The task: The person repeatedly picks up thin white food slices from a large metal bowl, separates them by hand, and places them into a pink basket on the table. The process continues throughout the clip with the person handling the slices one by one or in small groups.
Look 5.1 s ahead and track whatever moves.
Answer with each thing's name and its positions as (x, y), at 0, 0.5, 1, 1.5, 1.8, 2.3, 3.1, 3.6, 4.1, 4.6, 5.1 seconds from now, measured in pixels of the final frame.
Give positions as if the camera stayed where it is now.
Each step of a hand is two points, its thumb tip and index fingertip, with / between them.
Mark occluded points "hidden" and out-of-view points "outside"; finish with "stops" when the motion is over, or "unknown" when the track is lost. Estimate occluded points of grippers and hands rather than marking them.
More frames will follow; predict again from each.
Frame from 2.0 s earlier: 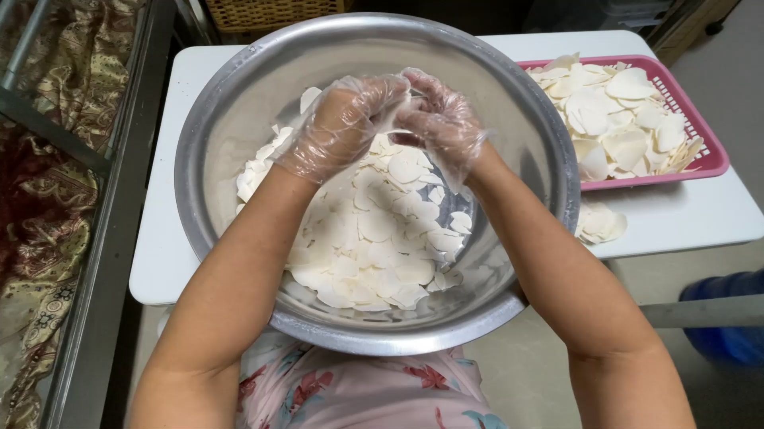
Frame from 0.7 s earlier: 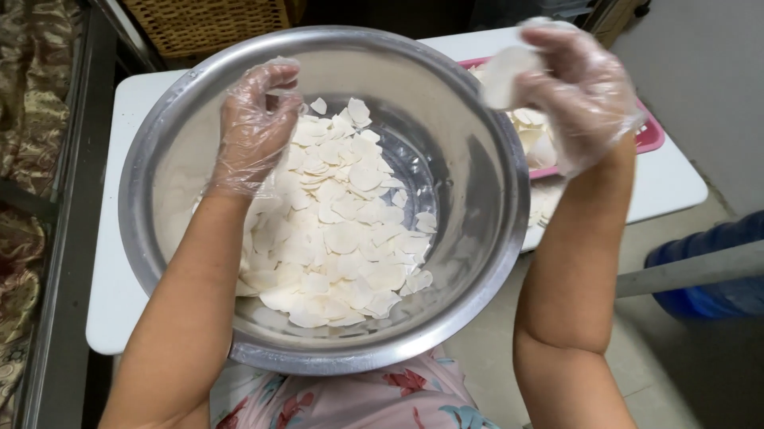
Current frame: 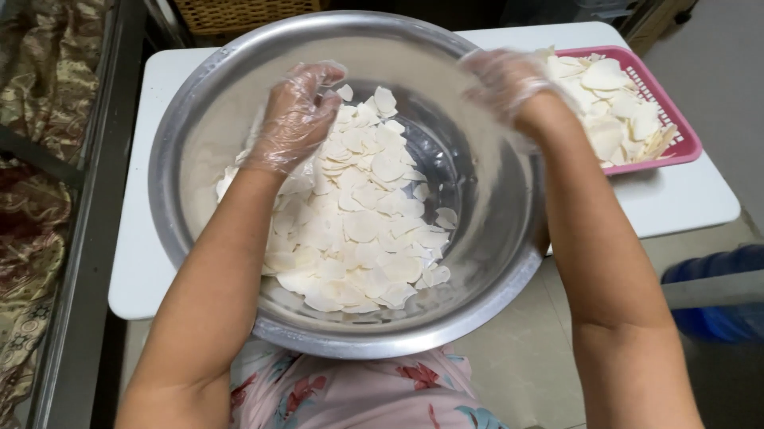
bunch of thin white slices: hidden hidden (354, 206) (356, 229) (350, 208) (363, 158) (367, 155) (374, 137) (350, 119) (361, 116) (358, 97)
left hand: (329, 95)/(346, 76) (328, 109)/(345, 94) (335, 110)/(337, 99) (331, 122)/(336, 106) (332, 132)/(339, 118) (304, 155)/(305, 154) (289, 168)/(289, 169) (300, 125)/(297, 128) (336, 108)/(338, 110) (346, 102)/(334, 95) (330, 88)/(330, 81)
right hand: (464, 92)/(463, 65) (370, 215)/(351, 185) (365, 222)/(357, 205) (371, 238)/(357, 220) (363, 209)/(355, 198) (380, 157)/(369, 156) (381, 150)/(376, 149) (382, 139)/(378, 130) (385, 143)/(367, 133) (360, 136)/(370, 134) (363, 101)/(375, 104)

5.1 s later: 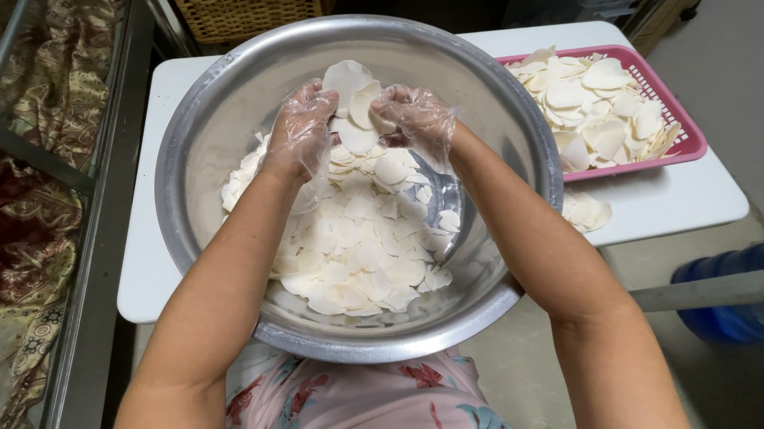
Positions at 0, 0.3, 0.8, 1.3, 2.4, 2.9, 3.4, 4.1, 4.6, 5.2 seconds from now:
bunch of thin white slices: (357, 101) (358, 102) (362, 116) (385, 93) (368, 108) (434, 56) (611, 80) hidden hidden hidden
left hand: (330, 93)/(330, 86) (335, 97)/(340, 87) (348, 124)/(367, 100) (313, 115)/(323, 67) (267, 47)/(266, 32) (117, 100)/(120, 107) (160, 96)/(157, 72) (234, 91)/(247, 63) (266, 117)/(277, 84) (268, 122)/(284, 91)
right hand: (362, 105)/(374, 108) (374, 101)/(383, 104) (364, 114)/(375, 115) (394, 106)/(400, 98) (371, 110)/(368, 105) (442, 65)/(442, 49) (624, 96)/(620, 92) (420, 122)/(412, 132) (370, 226)/(355, 209) (347, 246)/(339, 223)

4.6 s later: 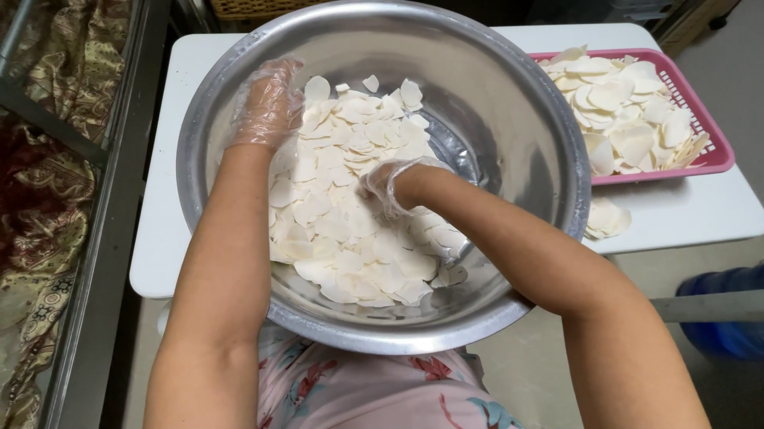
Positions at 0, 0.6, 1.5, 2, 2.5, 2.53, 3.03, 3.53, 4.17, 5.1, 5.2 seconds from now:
bunch of thin white slices: hidden (357, 222) (382, 107) (383, 106) (381, 96) (381, 94) (395, 99) (395, 102) (410, 78) (589, 61) (593, 69)
left hand: (288, 99)/(301, 66) (290, 103)/(308, 72) (367, 115)/(374, 82) (370, 101)/(375, 90) (359, 77)/(361, 78) (360, 82)/(365, 81) (381, 94)/(389, 87) (374, 85)/(382, 71) (286, 30)/(303, 15) (160, 9)/(161, 18) (211, 2)/outside
right hand: (386, 216)/(371, 198) (362, 234)/(354, 211) (383, 122)/(386, 104) (394, 90)/(382, 101) (393, 96)/(392, 86) (394, 98)/(393, 85) (399, 88)/(388, 71) (398, 107)/(389, 69) (415, 92)/(422, 39) (655, 23)/(636, 37) (656, 62)/(635, 58)

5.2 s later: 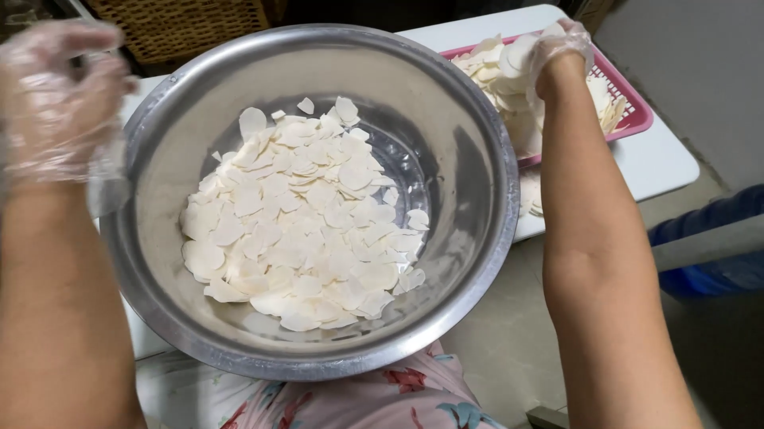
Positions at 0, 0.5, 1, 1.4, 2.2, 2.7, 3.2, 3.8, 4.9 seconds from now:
bunch of thin white slices: hidden hidden hidden hidden (348, 175) (314, 166) (305, 151) (253, 140) (283, 160)
left hand: (107, 62)/(111, 40) (269, 136)/(281, 132) (238, 183)/(240, 184) (263, 187)/(259, 182) (288, 201)/(271, 178) (305, 168)/(309, 154) (298, 147)/(302, 144) (251, 144)/(254, 124) (275, 154)/(283, 156)
right hand: (573, 42)/(554, 41) (450, 50)/(461, 25) (362, 206)/(357, 185) (367, 205)/(359, 184) (353, 166)/(351, 160) (323, 163)/(314, 150) (314, 144)/(309, 134) (329, 210)/(311, 193) (323, 177)/(313, 167)

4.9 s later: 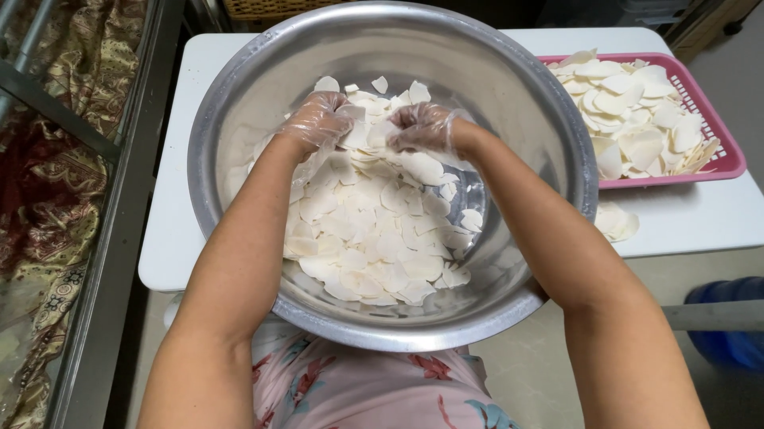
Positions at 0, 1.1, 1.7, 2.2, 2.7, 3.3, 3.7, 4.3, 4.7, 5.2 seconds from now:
bunch of thin white slices: (355, 125) (348, 99) (344, 98) (349, 104) (354, 107) (353, 111) (354, 115) (381, 122) (361, 112) (360, 114)
left hand: (349, 118)/(354, 121) (343, 101)/(331, 74) (351, 96)/(345, 87) (353, 103)/(349, 91) (357, 106)/(352, 93) (357, 108)/(354, 91) (355, 117)/(356, 108) (393, 134)/(391, 117) (368, 115)/(367, 100) (358, 122)/(362, 109)
right hand: (394, 147)/(386, 136) (444, 154)/(417, 146) (424, 181)/(434, 176) (423, 158)/(413, 153) (439, 143)/(421, 141) (432, 184)/(434, 171) (419, 146)/(407, 132) (396, 119)/(397, 100) (416, 146)/(417, 145) (418, 160)/(415, 158)

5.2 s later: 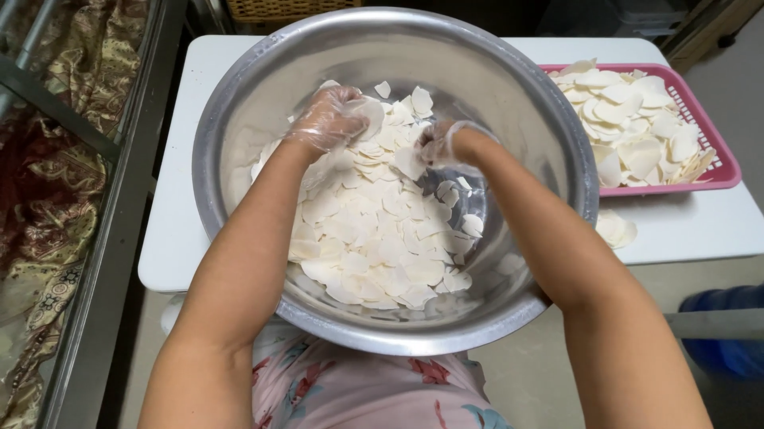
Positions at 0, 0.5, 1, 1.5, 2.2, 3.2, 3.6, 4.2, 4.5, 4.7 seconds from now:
bunch of thin white slices: (365, 118) (379, 117) (394, 108) (505, 54) (675, 138) hidden hidden hidden hidden hidden
left hand: (364, 126)/(368, 113) (385, 102)/(389, 96) (404, 104)/(398, 85) (378, 76)/(381, 70) (361, 70)/(363, 63) (356, 87)/(369, 80) (356, 92)/(371, 84) (357, 95)/(372, 88) (357, 100)/(373, 91) (357, 101)/(374, 95)
right hand: (422, 164)/(418, 162) (409, 126)/(407, 108) (394, 129)/(396, 92) (505, 73)/(510, 42) (659, 185)/(675, 154) (471, 190)/(435, 181) (466, 196)/(456, 199) (456, 208)/(452, 203) (428, 195)/(421, 186) (442, 211)/(435, 214)

